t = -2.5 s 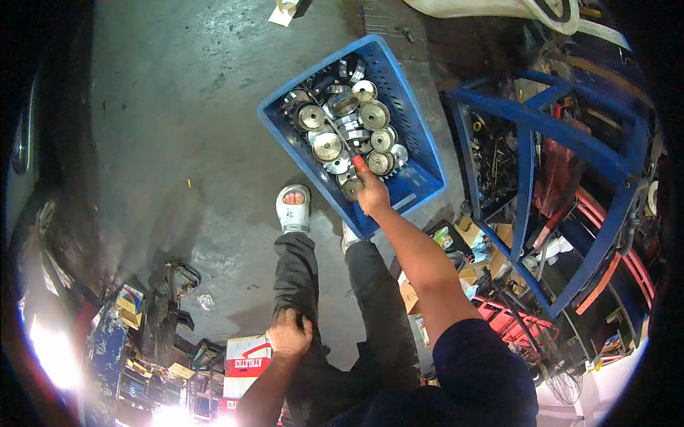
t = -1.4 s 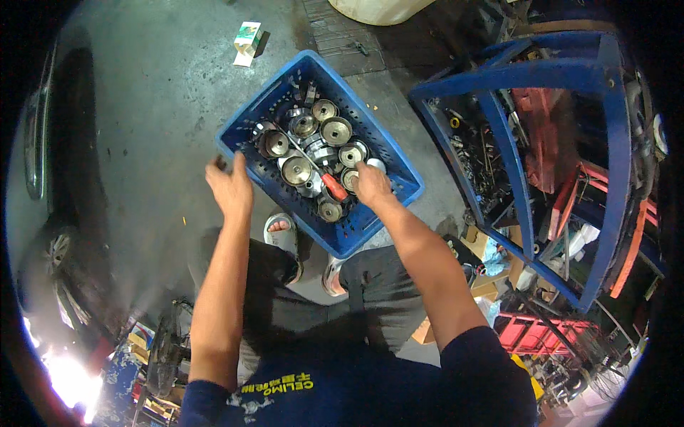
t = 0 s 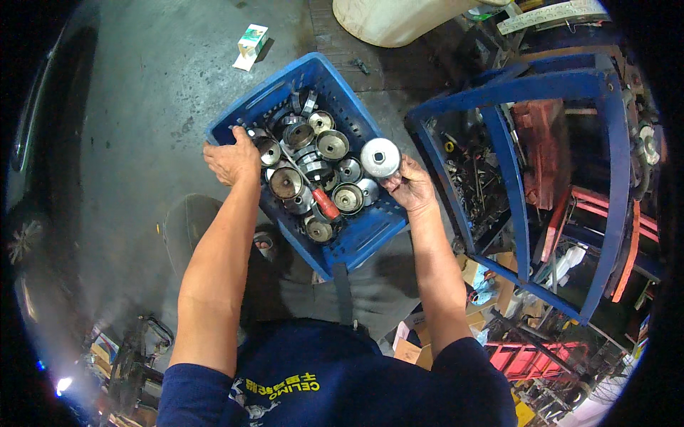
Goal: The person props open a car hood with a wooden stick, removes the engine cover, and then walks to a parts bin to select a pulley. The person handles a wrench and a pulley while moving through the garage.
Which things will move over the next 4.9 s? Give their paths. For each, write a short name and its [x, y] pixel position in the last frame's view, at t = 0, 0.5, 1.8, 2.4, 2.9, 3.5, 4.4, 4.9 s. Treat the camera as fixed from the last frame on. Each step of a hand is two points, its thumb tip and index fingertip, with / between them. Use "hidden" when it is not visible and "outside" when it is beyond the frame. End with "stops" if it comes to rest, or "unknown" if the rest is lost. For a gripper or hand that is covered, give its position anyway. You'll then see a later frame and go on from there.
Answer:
silver cup-style filter wrench: [381, 157] [347, 199] stops
silver filter wrench cup with hex nut: [332, 145] [332, 145] [322, 148] [321, 163] [332, 177] [328, 173] hidden hidden
right hand: [405, 163]/[397, 161] [352, 191]/[359, 192] [307, 135]/[312, 146] [344, 169]/[344, 173] [358, 186]/[343, 178] [353, 181]/[343, 173] unknown

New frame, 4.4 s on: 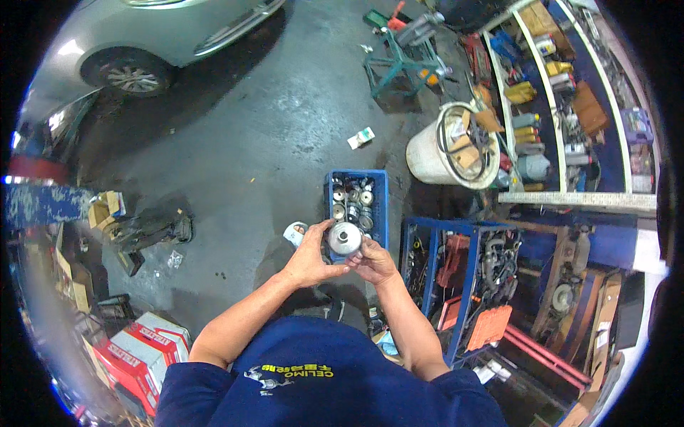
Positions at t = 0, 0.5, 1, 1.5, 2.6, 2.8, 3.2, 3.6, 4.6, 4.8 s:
silver filter wrench cup with hex nut: [344, 238] [328, 290] [299, 327] [307, 325] [356, 236] [347, 230] hidden hidden hidden hidden
left hand: [345, 270]/[328, 220] [343, 309]/[313, 276] [312, 343]/[283, 314] [315, 340]/[296, 308] [311, 187]/[308, 196] [313, 189]/[314, 198] [319, 187]/[318, 195] [318, 187]/[317, 196] stops
right hand: [364, 243]/[357, 238] [352, 289]/[343, 289] [322, 323]/[320, 326] [326, 326]/[322, 331] [355, 240]/[356, 244] [344, 232]/[345, 235] [338, 219]/[341, 220] [348, 197]/[352, 200] [352, 225]/[356, 225] [357, 205]/[363, 200]

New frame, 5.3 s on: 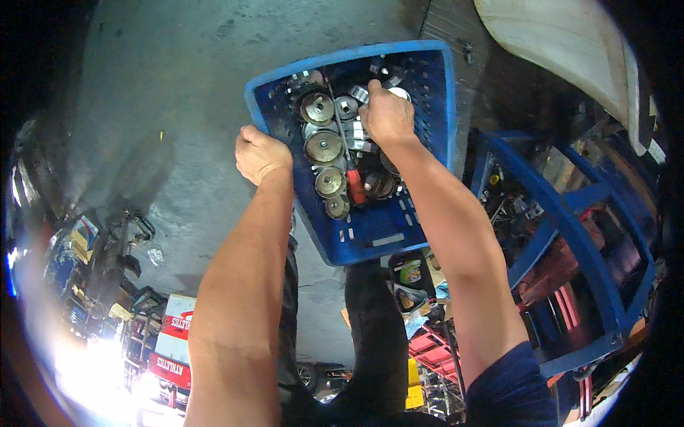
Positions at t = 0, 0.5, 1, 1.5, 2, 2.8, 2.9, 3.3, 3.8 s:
long red-handled screwdriver: [346, 153] [346, 153] [346, 153] [346, 153] [346, 153] [346, 153] [361, 158] [366, 165] [389, 167]
wide tarnished filter wrench cup: [323, 147] [323, 147] [323, 147] [319, 148] [369, 99] stops
right hand: [367, 108]/[374, 96] [390, 183]/[399, 180] [399, 204]/[401, 209] [332, 140]/[335, 137] [362, 139]/[367, 135] [341, 148]/[357, 150] [340, 163]/[353, 165] [350, 177]/[368, 173] [370, 158]/[389, 160]

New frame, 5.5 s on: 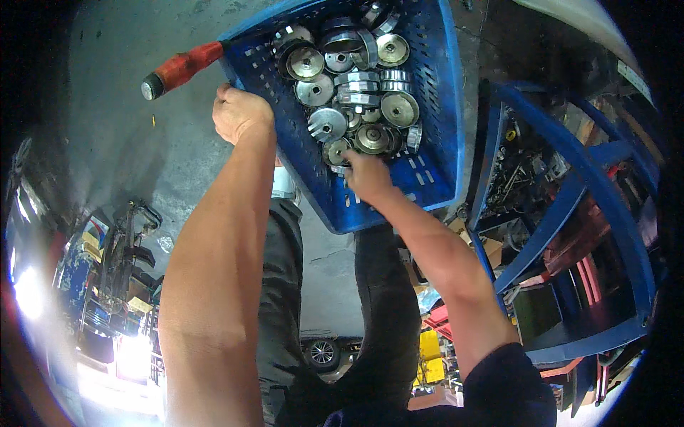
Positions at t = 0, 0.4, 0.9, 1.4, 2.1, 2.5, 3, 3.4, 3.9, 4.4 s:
large silver filter wrench cup: [327, 125] [327, 125] [327, 125] [323, 125] [366, 88] [331, 70] stops
right hand: [348, 159]/[349, 151] [345, 130]/[342, 126] [342, 154]/[350, 142] [321, 141]/[330, 135] [369, 117]/[377, 109] [348, 140]/[357, 120] [335, 138]/[343, 130] [341, 137]/[346, 132] [358, 163]/[357, 162] [364, 182]/[369, 176]

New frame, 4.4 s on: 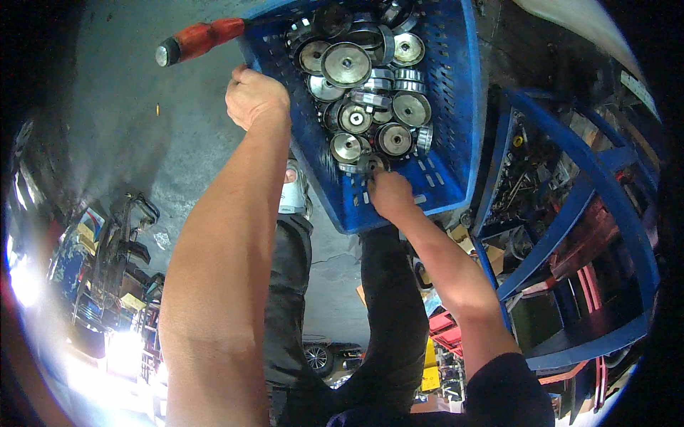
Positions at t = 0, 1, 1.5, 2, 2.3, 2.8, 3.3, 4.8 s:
blue plastic crate: [367, 102] [372, 96] [383, 111] [383, 111] [383, 111] [383, 111] [383, 111] [388, 119]
small silver filter wrench cup: [372, 167] [378, 169] [369, 367] outside outside outside [430, 331] hidden
left hand: [236, 71]/[248, 76] [245, 66]/[250, 72] [293, 333]/[326, 324] outside outside outside [253, 395]/[267, 392] [288, 50]/[268, 64]
right hand: [373, 182]/[378, 176] [404, 177]/[407, 187] [408, 379]/[402, 378] outside outside outside [433, 330]/[427, 332] [451, 166]/[454, 161]

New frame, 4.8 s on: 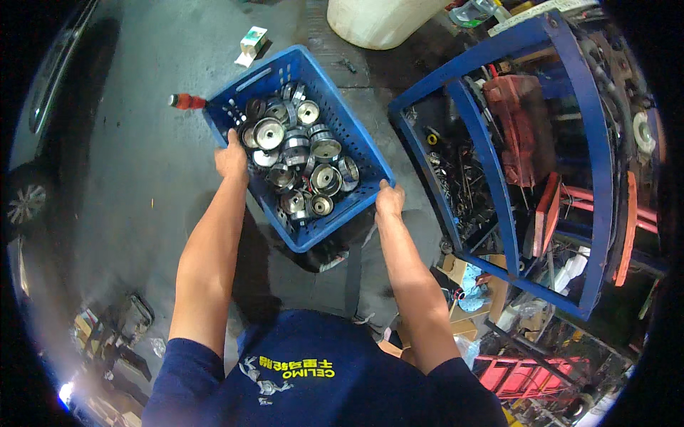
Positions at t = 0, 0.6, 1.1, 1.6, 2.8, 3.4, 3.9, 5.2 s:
shiny filter wrench cup: hidden hidden [321, 180] [327, 181] [322, 162] [305, 185] [295, 203] [293, 203]
right hand: [382, 182]/[386, 181] [331, 187]/[331, 182] [317, 162]/[318, 158] [337, 189]/[335, 188] [343, 165]/[338, 160] [313, 188]/[311, 185] [292, 212]/[293, 208] [338, 200]/[339, 200]

